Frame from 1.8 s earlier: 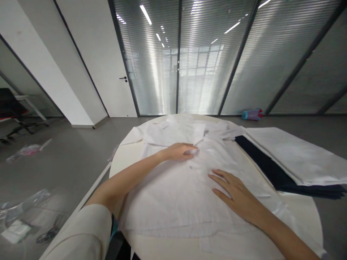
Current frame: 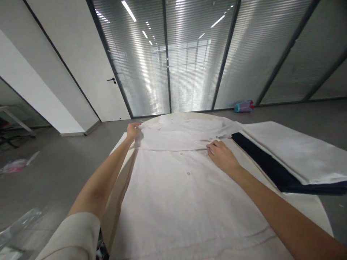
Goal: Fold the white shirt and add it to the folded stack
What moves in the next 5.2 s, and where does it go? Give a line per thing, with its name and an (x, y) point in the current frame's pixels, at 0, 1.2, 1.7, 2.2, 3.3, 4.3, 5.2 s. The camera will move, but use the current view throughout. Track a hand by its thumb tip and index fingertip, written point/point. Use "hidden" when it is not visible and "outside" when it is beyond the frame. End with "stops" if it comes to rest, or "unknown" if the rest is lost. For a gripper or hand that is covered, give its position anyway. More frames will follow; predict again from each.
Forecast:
left hand: (140, 131)/(141, 127) (136, 149)/(140, 142) (139, 140)/(139, 137) (147, 131)/(146, 129) (230, 197)/(228, 191) (167, 152)/(168, 146) (167, 152)/(167, 146)
right hand: (209, 150)/(206, 149) (214, 145)/(214, 147) (219, 168)/(226, 171) (212, 155)/(211, 154) unknown

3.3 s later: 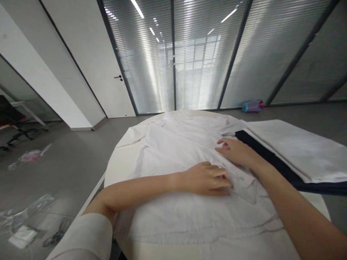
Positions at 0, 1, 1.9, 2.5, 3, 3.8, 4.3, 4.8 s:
white shirt: (187, 165) (185, 171) (185, 171) (185, 171) (188, 171) (189, 170) (192, 171) (199, 169)
left hand: (227, 190)/(227, 185) (169, 147)/(170, 141) (169, 147)/(170, 141) (189, 136)/(191, 133) (227, 135)/(228, 133) (212, 127)/(216, 121) (235, 132)/(238, 131) (192, 104)/(189, 106)

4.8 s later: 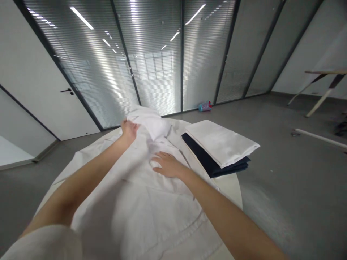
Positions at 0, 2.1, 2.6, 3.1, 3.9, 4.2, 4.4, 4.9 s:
white shirt: (151, 181) (141, 185) (140, 185) (141, 183) (141, 185) (141, 185) (141, 185) (146, 180)
left hand: (137, 116)/(134, 119) (67, 222)/(79, 215) (88, 236)/(102, 218) (104, 189)/(115, 180) (118, 202)/(127, 181) (118, 153)/(120, 151) (122, 133)/(120, 131) (127, 130)/(127, 129)

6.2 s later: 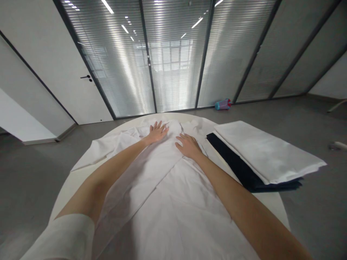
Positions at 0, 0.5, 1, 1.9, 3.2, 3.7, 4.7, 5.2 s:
white shirt: (165, 181) (167, 184) (159, 187) (157, 187) (153, 188) (142, 196) (146, 194) (148, 197)
left hand: (168, 130)/(167, 126) outside (264, 241)/(275, 242) (254, 218)/(254, 211) outside outside outside/(206, 223) outside
right hand: (176, 143)/(176, 138) (184, 132)/(181, 130) (187, 131)/(183, 131) (207, 142)/(201, 142) (170, 121)/(174, 119) (153, 132)/(154, 130) unknown

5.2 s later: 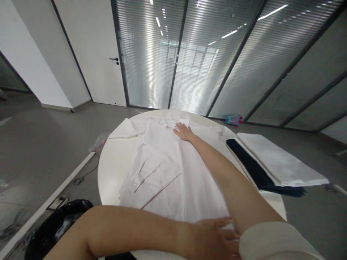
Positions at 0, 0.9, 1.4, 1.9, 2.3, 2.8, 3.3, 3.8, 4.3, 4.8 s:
white shirt: (172, 173) (169, 171) (175, 170) (192, 175) (186, 174) (186, 175) (193, 174) (191, 171) stops
left hand: outside (132, 129)/(133, 134) (156, 127)/(151, 126) unknown
right hand: (173, 130)/(176, 124) (111, 235)/(112, 235) (132, 238)/(138, 236) (202, 250)/(196, 253) (208, 242)/(202, 239) (203, 253)/(201, 256) (211, 252)/(204, 249) (225, 217)/(227, 214) (239, 228)/(222, 211) (232, 248)/(222, 222)

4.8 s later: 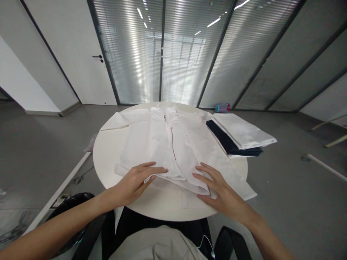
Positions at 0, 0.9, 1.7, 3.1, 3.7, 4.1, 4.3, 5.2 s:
white shirt: (172, 146) (170, 142) (169, 138) (168, 138) (168, 137) stops
left hand: (153, 178)/(167, 171) (156, 154)/(150, 161) (154, 139)/(152, 132) (156, 147)/(157, 135) (152, 145)/(157, 136) (156, 144)/(159, 137) (165, 150)/(168, 143) (155, 114)/(157, 110)
right hand: (203, 193)/(193, 175) (195, 155)/(195, 160) (190, 142)/(190, 141) (172, 160)/(168, 148) (171, 160)/(168, 146) (170, 158)/(168, 145) (167, 158)/(166, 145) (181, 155)/(179, 144)

